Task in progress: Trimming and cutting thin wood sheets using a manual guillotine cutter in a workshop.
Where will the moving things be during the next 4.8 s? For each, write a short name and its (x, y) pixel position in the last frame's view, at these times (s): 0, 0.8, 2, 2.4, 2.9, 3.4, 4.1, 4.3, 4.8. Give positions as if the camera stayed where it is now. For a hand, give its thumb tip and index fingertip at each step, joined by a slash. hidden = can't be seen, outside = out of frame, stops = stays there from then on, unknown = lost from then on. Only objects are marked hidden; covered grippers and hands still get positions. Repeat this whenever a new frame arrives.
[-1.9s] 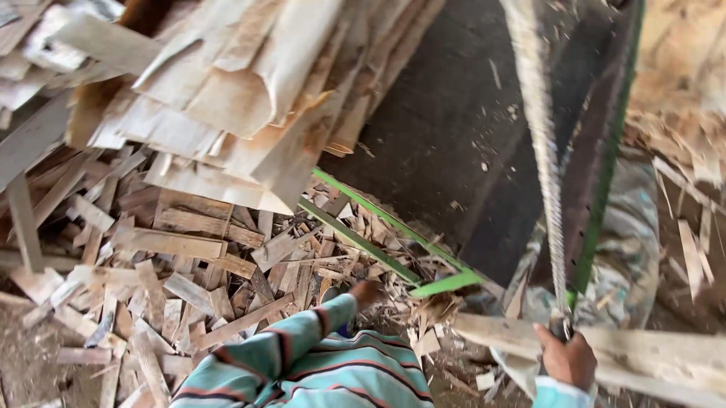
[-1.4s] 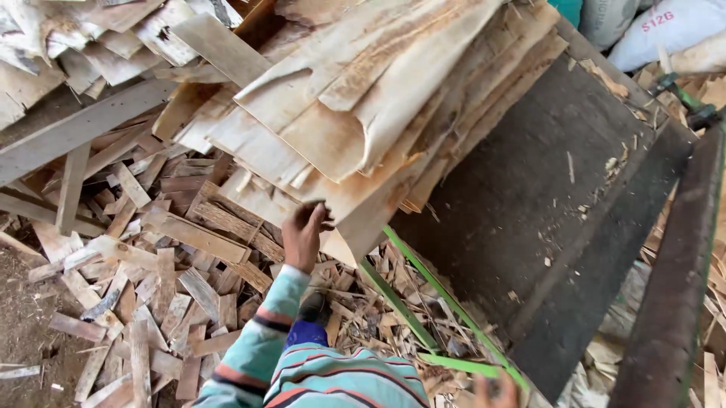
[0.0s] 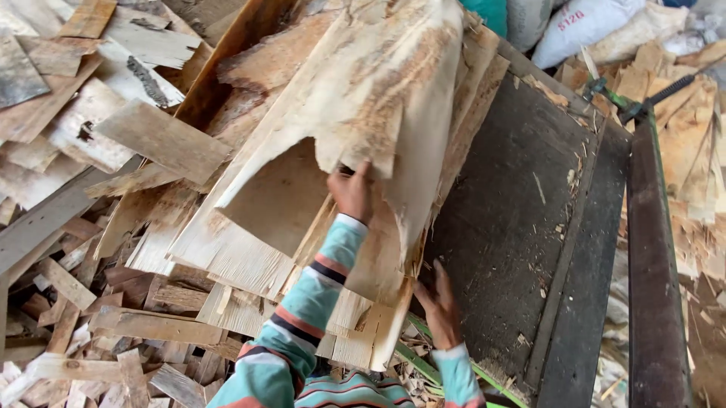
veneer sheet with ragged narrow end: (391, 147) (353, 121) (397, 163) (435, 183) (309, 149) (342, 157) (372, 175) (396, 209) (407, 210)
wide curled veneer sheet: (329, 108) (287, 94) (339, 129) (371, 143) (268, 126) (259, 167) (273, 178) (273, 180) (261, 231)
left hand: (367, 159)/(364, 158) (348, 226)/(317, 182) (339, 259)/(314, 231) (336, 295)/(308, 266) (330, 314)/(342, 297) (380, 322)/(382, 312) (308, 278)/(298, 258) (234, 312)/(228, 296) (230, 368)/(201, 364)
right hand: (416, 281)/(437, 259) (444, 303)/(471, 270) (427, 249)/(431, 234) (488, 266)/(497, 243) (267, 328)/(284, 225) (361, 282)/(378, 239) (419, 243)/(412, 232) (478, 276)/(467, 264) (498, 313)/(510, 283)

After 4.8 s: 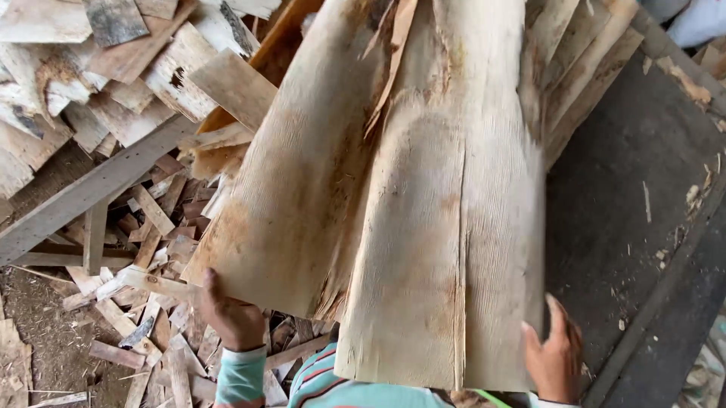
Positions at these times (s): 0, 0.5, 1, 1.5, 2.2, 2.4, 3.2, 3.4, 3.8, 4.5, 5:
veneer sheet with ragged narrow end: (448, 193) (461, 197) (534, 175) (573, 213) (507, 195) (506, 191) (506, 174) (555, 215) (514, 229) (507, 215) (511, 261)
wide curled veneer sheet: (295, 170) (290, 159) (272, 126) (239, 100) (246, 70) (236, 78) stops
left hand: (234, 281)/(211, 268) (257, 264)/(258, 249) (234, 216)/(244, 222) (173, 179)/(187, 178) (208, 162)/(156, 160) (377, 191)/(372, 152) (431, 182)/(439, 163) (427, 186)/(440, 165) (431, 195)/(446, 179) (391, 318)/(383, 321) (395, 329)/(400, 336)
right hand: (515, 326)/(539, 300) (349, 395)/(329, 312) (558, 307)/(564, 309) (545, 407)/outside (507, 367)/(502, 371) (459, 346)/(447, 347) (473, 324)/(473, 313) (582, 397)/(566, 368) (440, 355)/(423, 352) (484, 387)/(490, 389) outside

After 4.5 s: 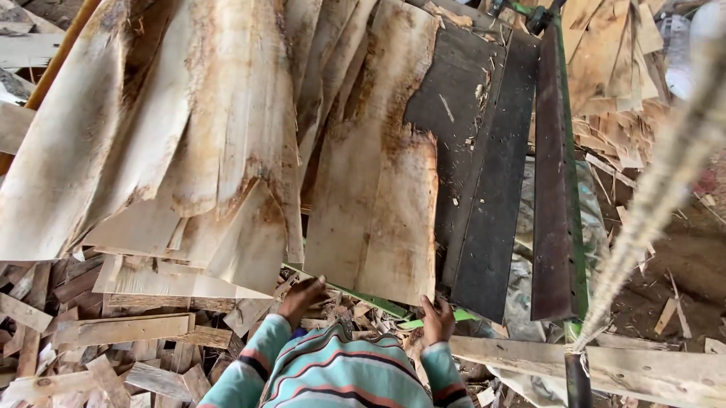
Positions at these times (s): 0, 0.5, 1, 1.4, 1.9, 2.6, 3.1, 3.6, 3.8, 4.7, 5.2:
veneer sheet with ragged narrow end: (377, 159) (396, 192) (423, 189) (442, 218) (446, 225) (448, 218) (449, 218) (444, 212) (453, 212) (466, 224) (472, 223)
left hand: (323, 282)/(322, 290) (333, 290)/(344, 295) (324, 276)/(333, 288) (362, 325)/(361, 315) (375, 340)/(372, 332) (373, 327)/(370, 320) (327, 286)/(336, 284) (335, 300)/(343, 303) (348, 315)/(352, 306) (381, 328)/(377, 322) (384, 330)/(382, 318)
right hand: (425, 298)/(431, 298) (462, 322)/(460, 315) (458, 338)/(456, 331) (486, 389)/(478, 378) outside/(482, 388) (485, 386)/(478, 378) (438, 388)/(440, 368) (443, 363)/(439, 358) (460, 376)/(459, 366) (494, 377)/(491, 370) (498, 378)/(495, 370)

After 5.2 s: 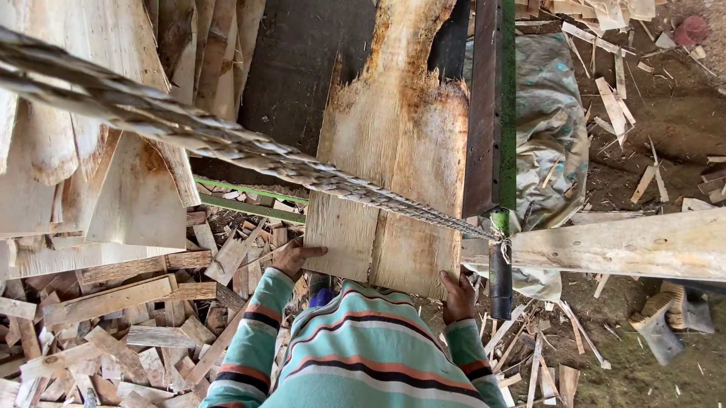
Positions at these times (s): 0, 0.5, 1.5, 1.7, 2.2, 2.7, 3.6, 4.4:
left hand: (322, 251)/(324, 241) (327, 252)/(325, 245) (328, 250)/(326, 242) (328, 249)/(325, 242) (330, 250)/(324, 243) (329, 249)/(326, 239) (329, 248)/(325, 240) (334, 266)/(335, 253)
right hand: (444, 273)/(444, 267) (445, 273)/(446, 266) (447, 272)/(448, 265) (448, 271)/(449, 263) (449, 271)/(448, 266) (448, 271)/(447, 265) (453, 269)/(453, 264) (461, 282)/(457, 275)

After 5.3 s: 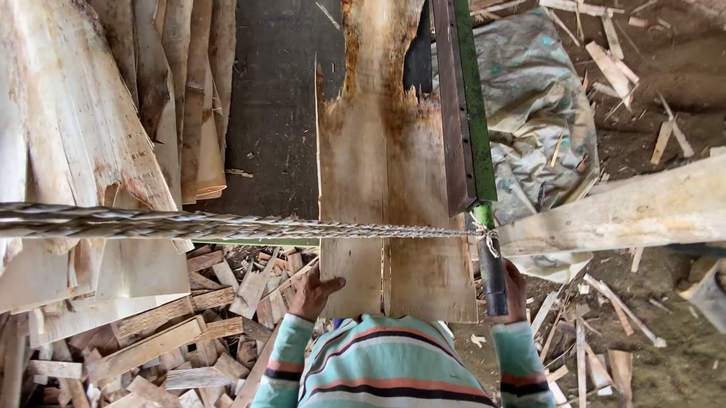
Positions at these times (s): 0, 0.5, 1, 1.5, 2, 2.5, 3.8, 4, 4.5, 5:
guillotine blade arm with handle: (461, 85) (446, 56) (438, 65) (434, 65) (436, 60) (433, 91) (440, 81) (447, 77) (430, 84) (456, 86)
veneer sheet with ragged narrow end: (386, 142) (374, 142) (377, 140) (377, 155) (387, 139) (388, 134) (386, 93) (389, 93) (374, 92) (359, 129)
left hand: (341, 285)/(340, 268) (338, 301)/(338, 283) (335, 279)/(346, 276) (349, 316)/(349, 305) (352, 281)/(360, 277) (368, 259)/(365, 248) (376, 195)/(370, 181) (375, 190)/(370, 173) (368, 198)/(363, 183) (324, 259)/(307, 240)
right hand: (497, 268)/(491, 260) (482, 274)/(483, 263) (467, 273)/(471, 268) (462, 280)/(466, 272) (473, 278)/(478, 268) (449, 285)/(458, 278) (465, 277)/(477, 268) (471, 273)/(486, 267) (448, 276)/(467, 266) (463, 272)/(480, 263)

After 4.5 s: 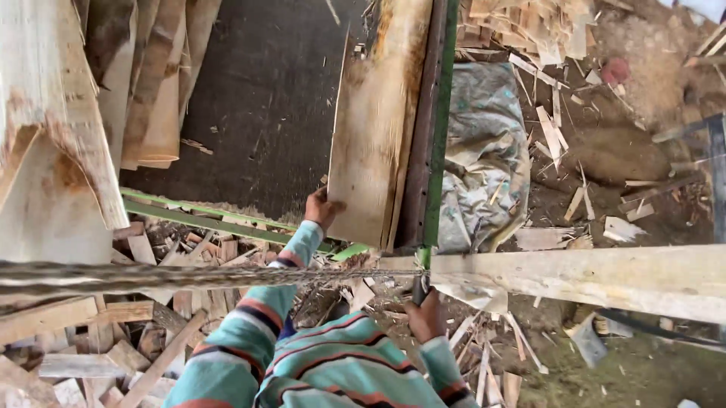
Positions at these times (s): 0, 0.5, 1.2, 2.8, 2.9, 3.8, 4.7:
guillotine blade arm with handle: (431, 116) (459, 129) (456, 119) (451, 115) (448, 112) (446, 131) (445, 131)
veneer sheet with ragged narrow end: (378, 108) (353, 140) (343, 130) (376, 171) (380, 172) (398, 167) (397, 141)
left hand: (344, 210)/(342, 193) (285, 263)/(270, 237) (330, 249)/(328, 230) (329, 289)/(327, 265) (336, 296)/(329, 271) (337, 262)/(353, 262) (375, 214)/(362, 192)
right hand: (406, 305)/(424, 298) (425, 307)/(441, 301) (425, 313)/(446, 313) (440, 310)/(445, 302) (446, 308)/(452, 301) (415, 310)/(429, 310) (432, 303)/(445, 300)

